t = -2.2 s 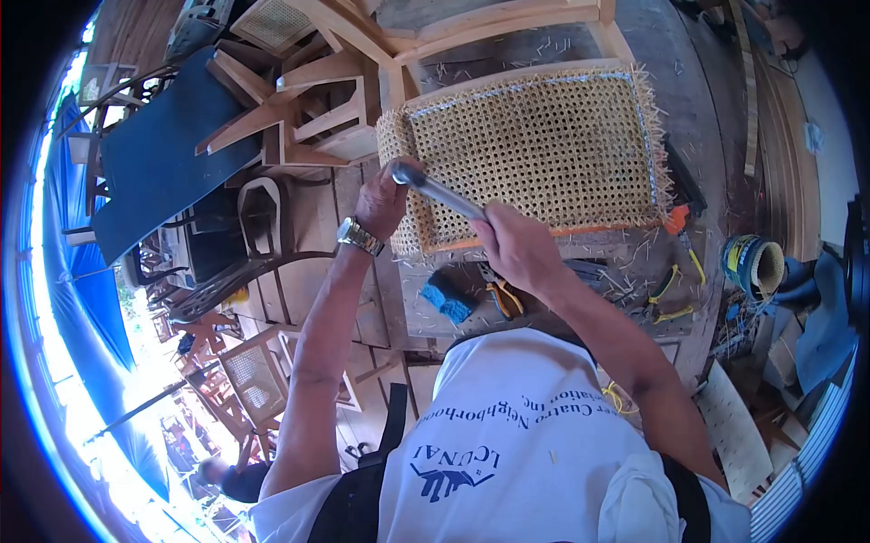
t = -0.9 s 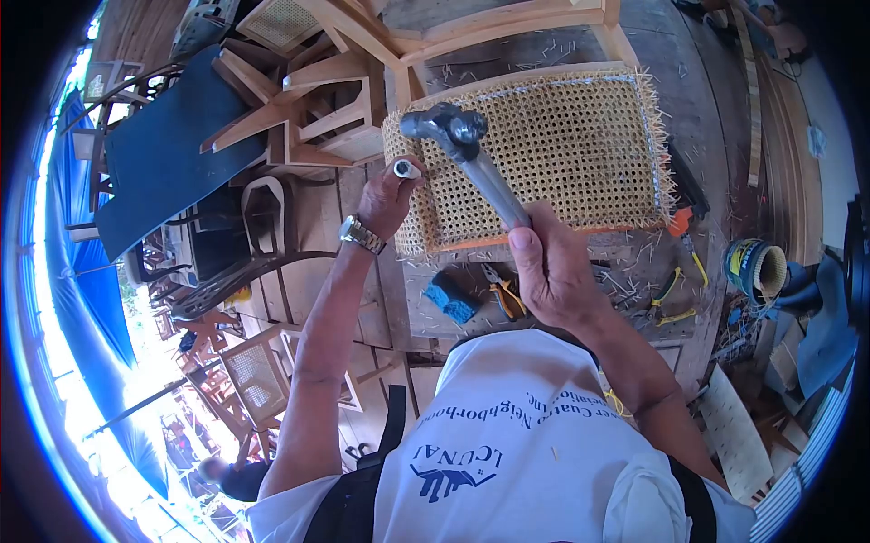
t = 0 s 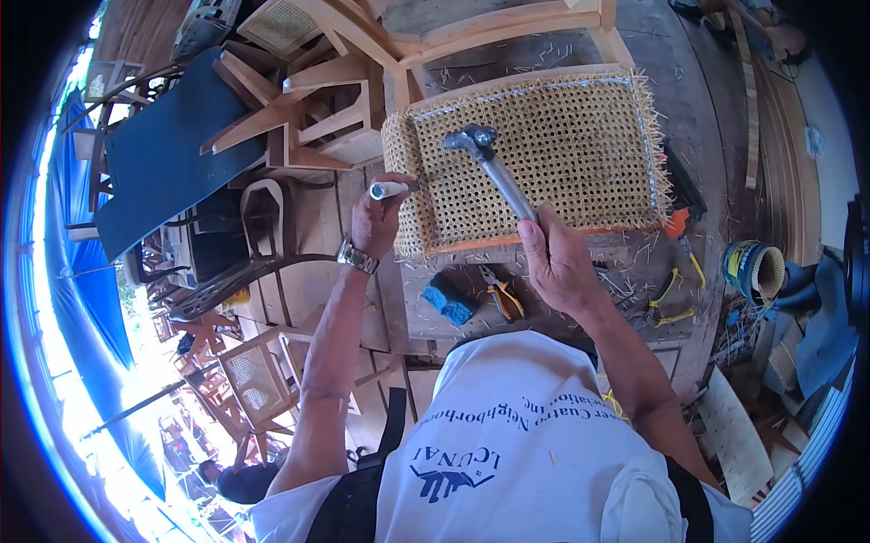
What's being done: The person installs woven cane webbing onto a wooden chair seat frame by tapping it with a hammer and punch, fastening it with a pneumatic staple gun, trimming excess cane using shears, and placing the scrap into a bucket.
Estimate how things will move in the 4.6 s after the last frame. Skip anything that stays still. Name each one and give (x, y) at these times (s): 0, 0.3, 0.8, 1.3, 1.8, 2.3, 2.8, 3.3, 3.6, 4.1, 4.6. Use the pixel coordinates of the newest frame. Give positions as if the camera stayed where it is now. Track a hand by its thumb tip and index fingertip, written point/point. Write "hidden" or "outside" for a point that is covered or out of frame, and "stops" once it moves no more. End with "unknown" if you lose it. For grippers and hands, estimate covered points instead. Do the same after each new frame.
ball-peen hammer with metal handle: (502, 179) (480, 181) (450, 210) (507, 193) (481, 197) (466, 200) (544, 201) (531, 203) (524, 242) (538, 304) (542, 303)
chisel with silver tube handle: (391, 189) (401, 188) (402, 185) (390, 200) (412, 183) (404, 187) (373, 218) (387, 207) (366, 210) (395, 273) (384, 269)
left hand: (403, 191)/(404, 182) (411, 193)/(413, 183) (416, 196)/(417, 182) (402, 203)/(402, 194) (419, 194)/(421, 181) (412, 202)/(414, 190) (386, 220)/(383, 208) (400, 211)/(397, 199) (380, 211)/(378, 205) (394, 255)/(397, 260) (387, 261)/(391, 262)
right hand: (523, 224)/(530, 236) (508, 229)/(517, 239) (472, 235)/(489, 235) (530, 237)/(538, 246) (507, 246)/(513, 254) (494, 234)/(508, 242) (565, 241)/(570, 251) (553, 240)/(558, 251) (546, 268)/(559, 274) (561, 324)/(561, 308) (611, 290)/(614, 277)

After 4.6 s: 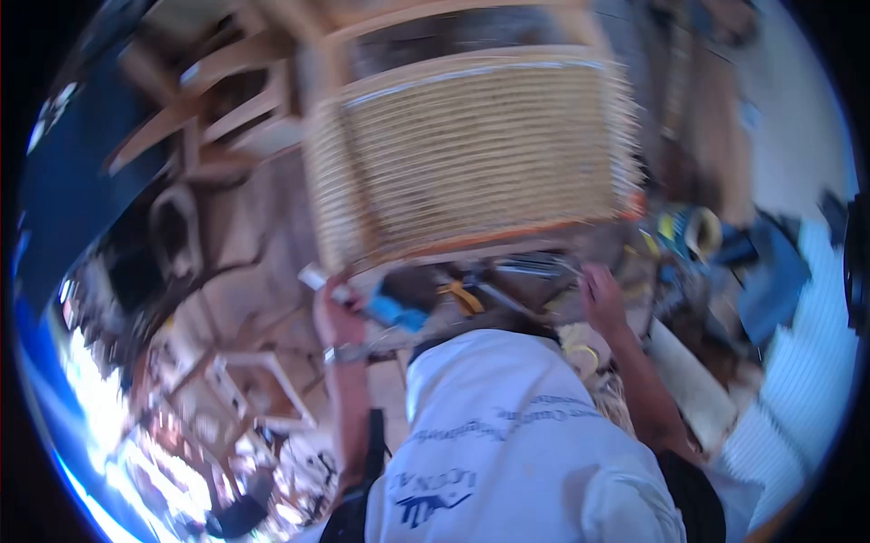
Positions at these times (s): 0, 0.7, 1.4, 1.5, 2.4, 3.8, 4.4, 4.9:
chisel with silver tube handle: (330, 288) (363, 286) (364, 283) (363, 282) (354, 281) (348, 266) stops
orange and black pneumatic staple gun: (640, 194) (646, 182) (649, 173) (566, 186) (555, 279) (385, 210) (357, 223) (349, 220)
left hand: (332, 278)/(337, 278) (359, 265)/(357, 268) (355, 258)/(352, 256) (358, 258)/(354, 253) (340, 266)/(342, 255) (358, 259)/(363, 244) (363, 261)/(366, 246) (364, 264)/(369, 248)
right hand: (582, 282)/(585, 269) (624, 198)/(628, 176) (638, 216)/(644, 193) (568, 233)/(569, 201) (573, 317)/(574, 275) (431, 223)/(424, 207) (403, 228)/(390, 206) (401, 221)/(384, 202)

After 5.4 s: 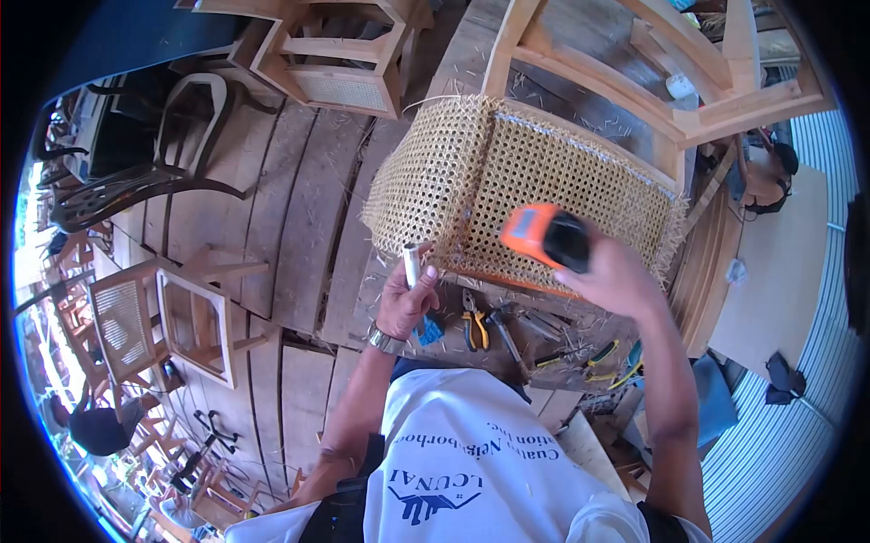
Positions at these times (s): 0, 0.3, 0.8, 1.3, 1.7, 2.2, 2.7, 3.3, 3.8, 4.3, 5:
ball-peen hammer with metal handle: (508, 339) (508, 339) (508, 339) (508, 339) (507, 338) (548, 353) (549, 320) (544, 288) (626, 293) (556, 267) (585, 296)
chisel with silver tube handle: (413, 269) (369, 329) (397, 380) (427, 305) (478, 209) (475, 193) (480, 198) (490, 205) (517, 216) (506, 222) (490, 223)
orange and black pneumatic staple gun: (546, 236) (693, 328) (657, 281) (652, 295) (649, 307) stops
left hand: (434, 269)/(431, 251) (362, 307)/(374, 300) (394, 366)/(397, 358) (437, 303)/(431, 287) (491, 219)/(493, 201) (484, 206)/(488, 187) (489, 210)/(495, 194) (494, 215)/(504, 203) (515, 228)/(527, 212) (506, 233)/(516, 219) (494, 231)/(501, 220)
right hand: (570, 275)/(570, 232) (691, 351)/(693, 332) (643, 301)/(655, 294) (638, 315)/(653, 307) (508, 367)/(518, 353) (543, 369)/(544, 373) (553, 349)/(552, 341) (551, 322)/(549, 307) (618, 349)/(606, 332) (567, 315)/(566, 312) (590, 339)/(584, 340)

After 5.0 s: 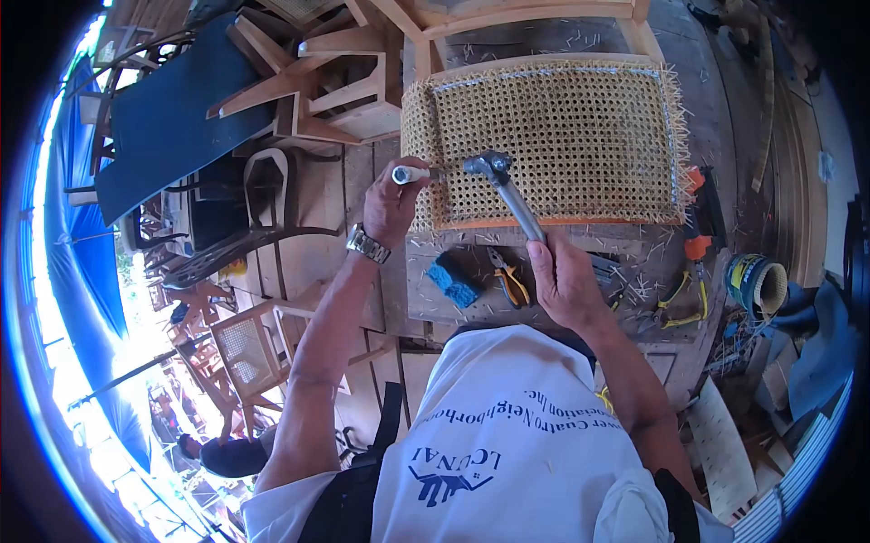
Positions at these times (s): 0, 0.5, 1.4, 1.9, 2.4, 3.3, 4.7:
ball-peen hammer with metal handle: (514, 202) (478, 206) (555, 208) (474, 214) (555, 211) (483, 227) (487, 229)
chisel with silver tube handle: (415, 174) (430, 178) (413, 187) (423, 187) (412, 205) (432, 198) (433, 202)
left hand: (425, 179)/(422, 168) (434, 181)/(438, 167) (425, 192)/(422, 181) (430, 195)/(433, 179) (426, 200)/(423, 189) (437, 202)/(439, 184) (438, 207)/(440, 190)
right hand: (533, 246)/(540, 251) (497, 240)/(512, 241) (565, 251)/(567, 257) (493, 244)/(511, 247) (568, 243)/(575, 253) (507, 255)/(520, 250) (507, 258)/(522, 254)

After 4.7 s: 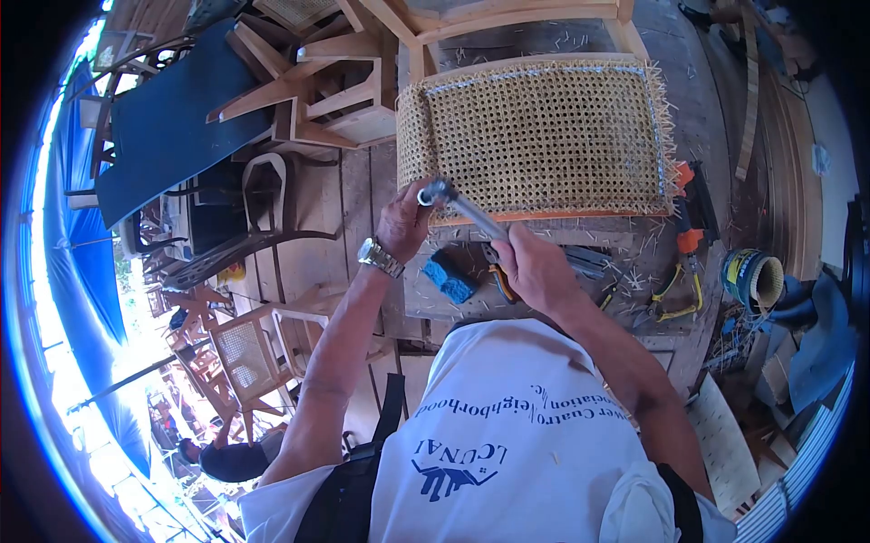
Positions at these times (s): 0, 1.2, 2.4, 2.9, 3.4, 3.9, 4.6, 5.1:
ball-peen hammer with metal handle: (476, 216) (513, 230) (519, 235) (508, 226) (483, 237) (522, 228) (503, 234) (470, 239)
chisel with silver tube handle: (427, 197) (417, 205) (420, 218) (416, 212) (438, 209) (394, 212) (421, 214) (428, 217)
left hand: (431, 202)/(433, 185) (426, 210)/(427, 196) (431, 220)/(429, 209) (427, 217)/(426, 204) (438, 215)/(440, 198) (407, 215)/(407, 204) (430, 221)/(430, 208) (435, 221)/(439, 204)
right hand: (498, 248)/(513, 244) (529, 271)/(538, 270) (541, 274)/(545, 274) (531, 264)/(538, 266) (501, 266)/(517, 260) (536, 267)/(546, 267) (522, 277)/(525, 279) (493, 268)/(510, 266)

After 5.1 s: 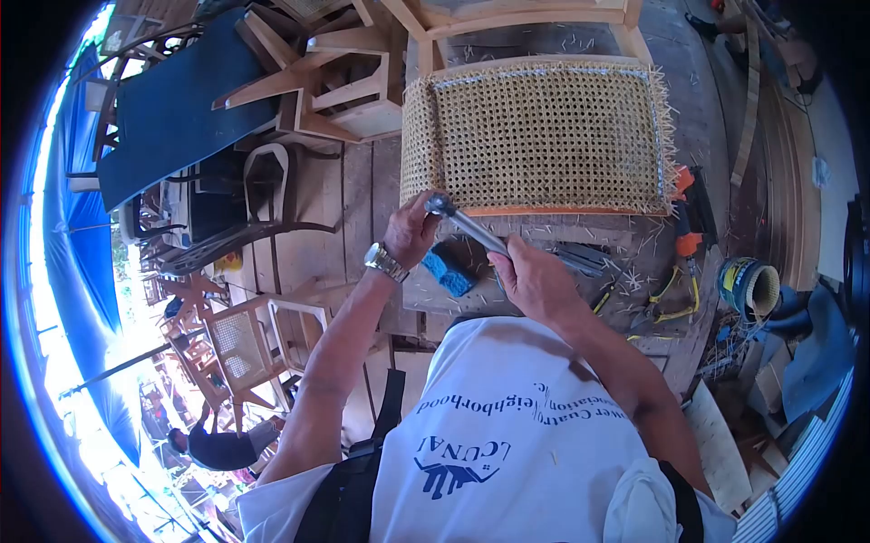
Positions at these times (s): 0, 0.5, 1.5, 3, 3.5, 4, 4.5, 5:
ball-peen hammer with metal handle: (473, 228) (550, 214) (484, 238) (550, 228) (555, 233) (554, 231) (556, 217) (556, 194)
chisel with silver tube handle: (432, 206) (403, 198) (452, 204) (390, 227) (398, 230) (390, 224) (374, 94) (394, 76)
left hand: (438, 210)/(443, 194) (415, 203)/(414, 194) (438, 212)/(452, 192) (402, 205)/(400, 208) (411, 211)/(407, 212) (393, 205)/(398, 209) (385, 76)/(388, 88) (413, 85)/(403, 81)
right hand: (495, 257)/(512, 256) (562, 252)/(569, 261) (502, 269)/(521, 269) (562, 262)/(566, 274) (566, 268)/(570, 281) (564, 263)/(569, 277) (567, 247)/(570, 264) (566, 223)/(571, 240)

